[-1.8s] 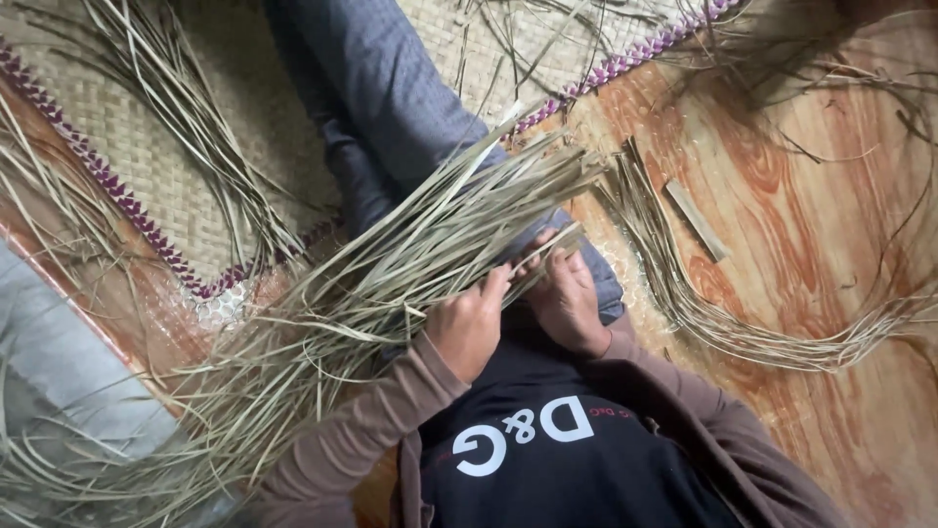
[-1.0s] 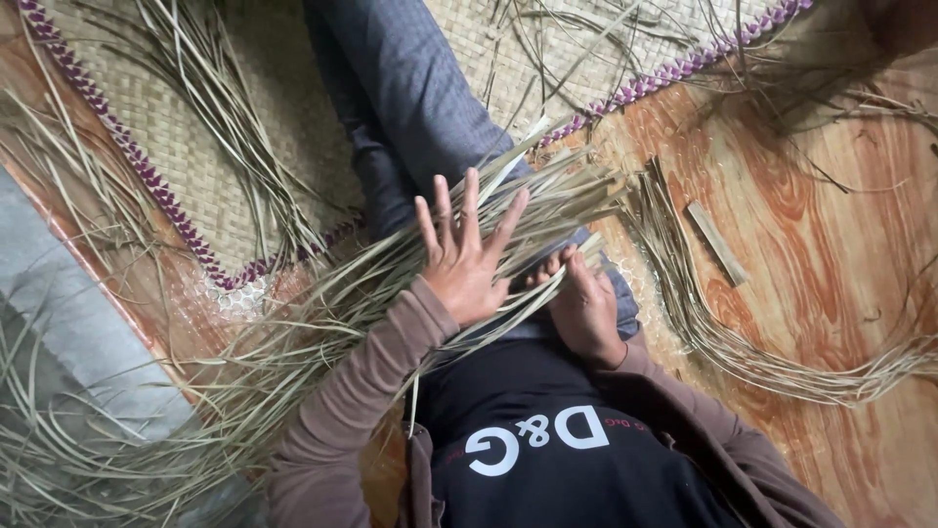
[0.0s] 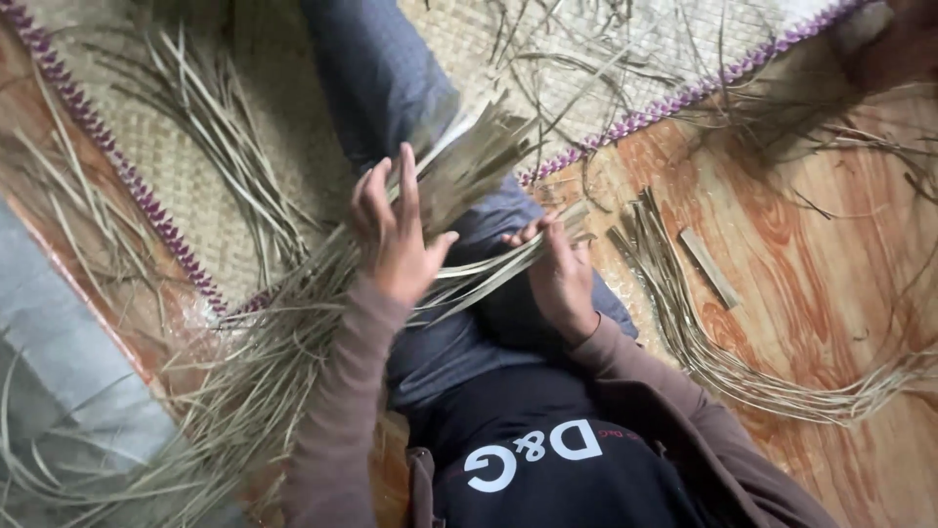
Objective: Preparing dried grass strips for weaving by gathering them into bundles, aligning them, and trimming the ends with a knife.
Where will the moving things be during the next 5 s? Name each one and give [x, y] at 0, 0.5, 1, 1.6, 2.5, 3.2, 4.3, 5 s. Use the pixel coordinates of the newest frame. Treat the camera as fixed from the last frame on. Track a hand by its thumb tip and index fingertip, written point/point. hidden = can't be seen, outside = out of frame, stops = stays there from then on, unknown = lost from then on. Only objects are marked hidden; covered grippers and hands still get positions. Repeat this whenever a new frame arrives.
large loose bundle of dried grass strips: [325, 290] [340, 262] stops
slim aligned bundle of dried grass strips: [516, 258] [542, 248] [532, 253] [539, 256] [499, 282] [506, 269] [513, 248] [491, 267]
left hand: [454, 236]/[413, 151] [535, 277]/[523, 261] [541, 279]/[526, 272] [529, 286]/[514, 287] [468, 184]/[454, 170] [485, 206]/[479, 199] [500, 269]/[499, 244] [465, 182]/[449, 175]
right hand: [555, 224]/[544, 221] [574, 215]/[557, 203] [640, 222]/[612, 148] [561, 218]/[531, 250] [525, 226]/[532, 251] [527, 208]/[517, 200] [556, 194]/[528, 219] [559, 202]/[530, 228]

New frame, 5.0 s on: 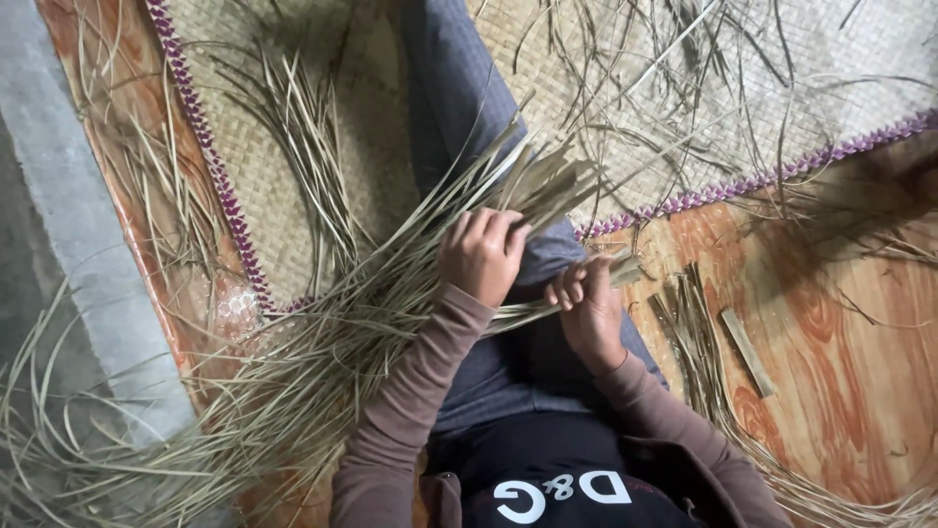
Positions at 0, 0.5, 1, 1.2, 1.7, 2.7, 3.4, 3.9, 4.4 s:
slim aligned bundle of dried grass strips: [539, 308] [566, 276] [562, 287] [550, 292] [539, 304] [564, 288] [558, 290] [546, 299] [549, 295]
left hand: [529, 227]/[516, 219] [559, 278]/[564, 275] [561, 286]/[555, 269] [524, 295]/[522, 284] [495, 211]/[487, 207] [549, 284]/[551, 279] [549, 278]/[544, 281] [535, 235]/[530, 235] [543, 223]/[535, 216]
right hand: [612, 257]/[582, 277] [598, 260]/[570, 262] [595, 251]/[573, 275] [616, 251]/[586, 269] [615, 255]/[584, 274] [590, 255]/[571, 257] [578, 264]/[564, 254] [593, 256]/[574, 275] [594, 247]/[573, 262]

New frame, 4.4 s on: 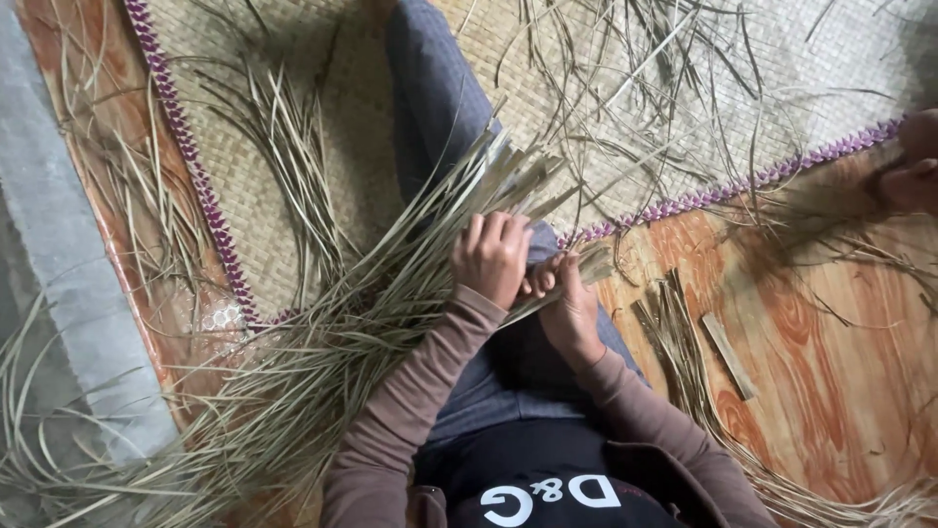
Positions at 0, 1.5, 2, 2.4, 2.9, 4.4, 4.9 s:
slim aligned bundle of dried grass strips: [533, 301] [526, 300] [526, 293] [530, 293] [533, 284] stops
left hand: [526, 230]/[518, 223] [510, 240]/[508, 239] [520, 263]/[516, 258] [512, 268]/[514, 262] [520, 272]/[524, 269] [526, 264]/[517, 265] [523, 268]/[514, 276]
right hand: [577, 253]/[556, 268] [565, 252]/[550, 264] [549, 253]/[542, 252] [551, 250]/[545, 247] [548, 258]/[545, 248] [562, 246]/[547, 261] [557, 242]/[547, 248]

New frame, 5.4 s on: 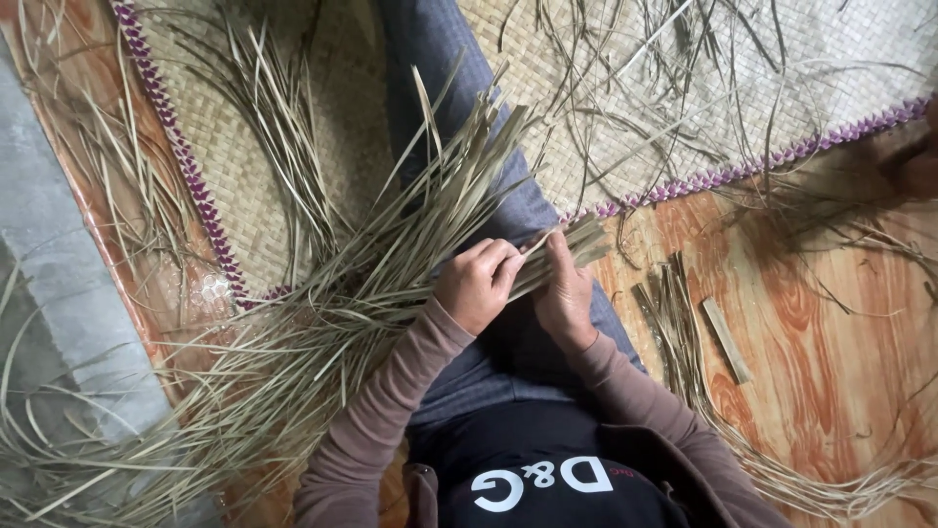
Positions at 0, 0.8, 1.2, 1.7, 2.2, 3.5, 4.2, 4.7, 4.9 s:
slim aligned bundle of dried grass strips: [533, 265] [536, 274] [543, 275] [553, 283] [517, 282] [538, 261] [540, 264] [514, 277] [515, 278]
left hand: [521, 256]/[517, 265] [536, 251]/[526, 256] [538, 254]/[530, 257] [560, 215]/[559, 171] [518, 201]/[509, 171] [525, 248]/[520, 244] [549, 260]/[544, 267] outside/[488, 512] [451, 449]/[456, 434]

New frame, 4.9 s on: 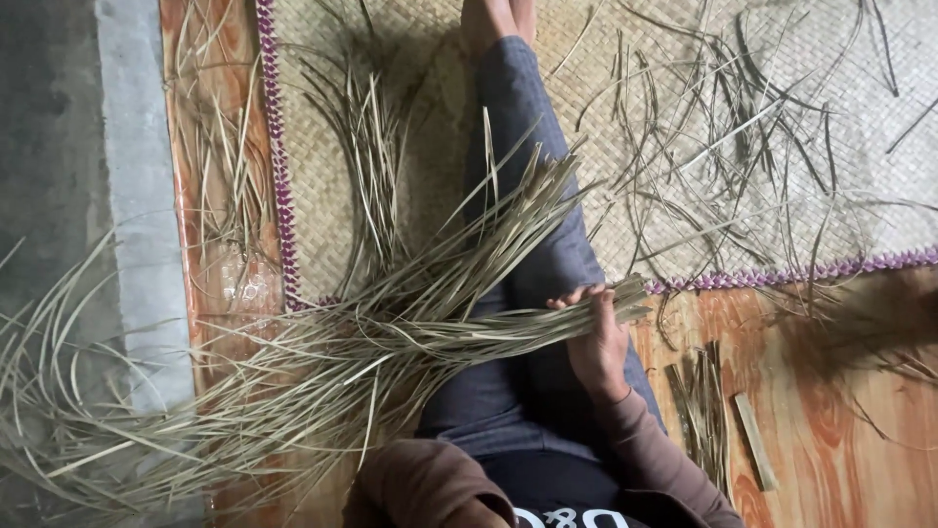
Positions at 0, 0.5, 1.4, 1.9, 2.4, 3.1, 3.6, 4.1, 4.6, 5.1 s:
large loose bundle of dried grass strips: [415, 289] [415, 289] [415, 289] [415, 289] [415, 289] [415, 289] [415, 289] [415, 289] [415, 289] [387, 296]
slim aligned bundle of dried grass strips: [554, 324] [555, 328] [572, 316] [581, 316] [580, 316] [591, 312] [590, 307] [555, 326] stops
left hand: [477, 469]/[481, 458] [493, 195]/[477, 180] [566, 289]/[563, 289] [569, 303]/[571, 299] [573, 310]/[575, 302] [586, 316]/[575, 318] [580, 310]/[573, 316] [519, 276]/[525, 273] [564, 237]/[527, 197] [532, 249]/[474, 151]
right hand: [612, 291]/[593, 294] [611, 294]/[592, 298] [605, 292]/[594, 295] [603, 293]/[590, 276] [605, 296]/[586, 285] [625, 294]/[592, 288] [622, 307]/[585, 292] [625, 290]/[602, 305] [615, 286]/[590, 295] [617, 294]/[590, 301]

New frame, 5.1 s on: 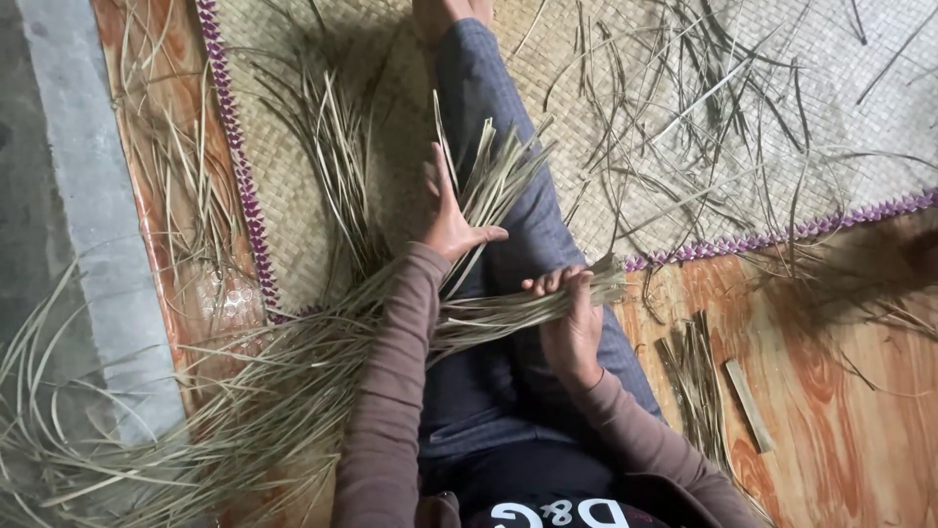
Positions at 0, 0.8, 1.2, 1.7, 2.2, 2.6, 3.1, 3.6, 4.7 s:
large loose bundle of dried grass strips: [378, 296] [362, 365] [387, 362] [388, 362] [385, 356] [390, 348] [393, 352] [384, 351] [392, 359]
slim aligned bundle of dried grass strips: [533, 308] [553, 316] [560, 315] [555, 314] stops
left hand: [511, 234]/[438, 140] [529, 284]/[510, 281] [541, 305]/[529, 290] [544, 304]/[529, 294] [538, 303]/[528, 284] [541, 271]/[514, 253] [543, 294]/[531, 289] [536, 290]/[516, 294] [545, 305]/[526, 300]
right hand: [596, 273]/[571, 283] [619, 274]/[592, 283] [601, 269]/[583, 267] [580, 268]/[582, 272] [595, 266]/[582, 277] [596, 269]/[581, 282] [587, 271]/[581, 271] [582, 271]/[583, 268] [563, 276]/[578, 268]

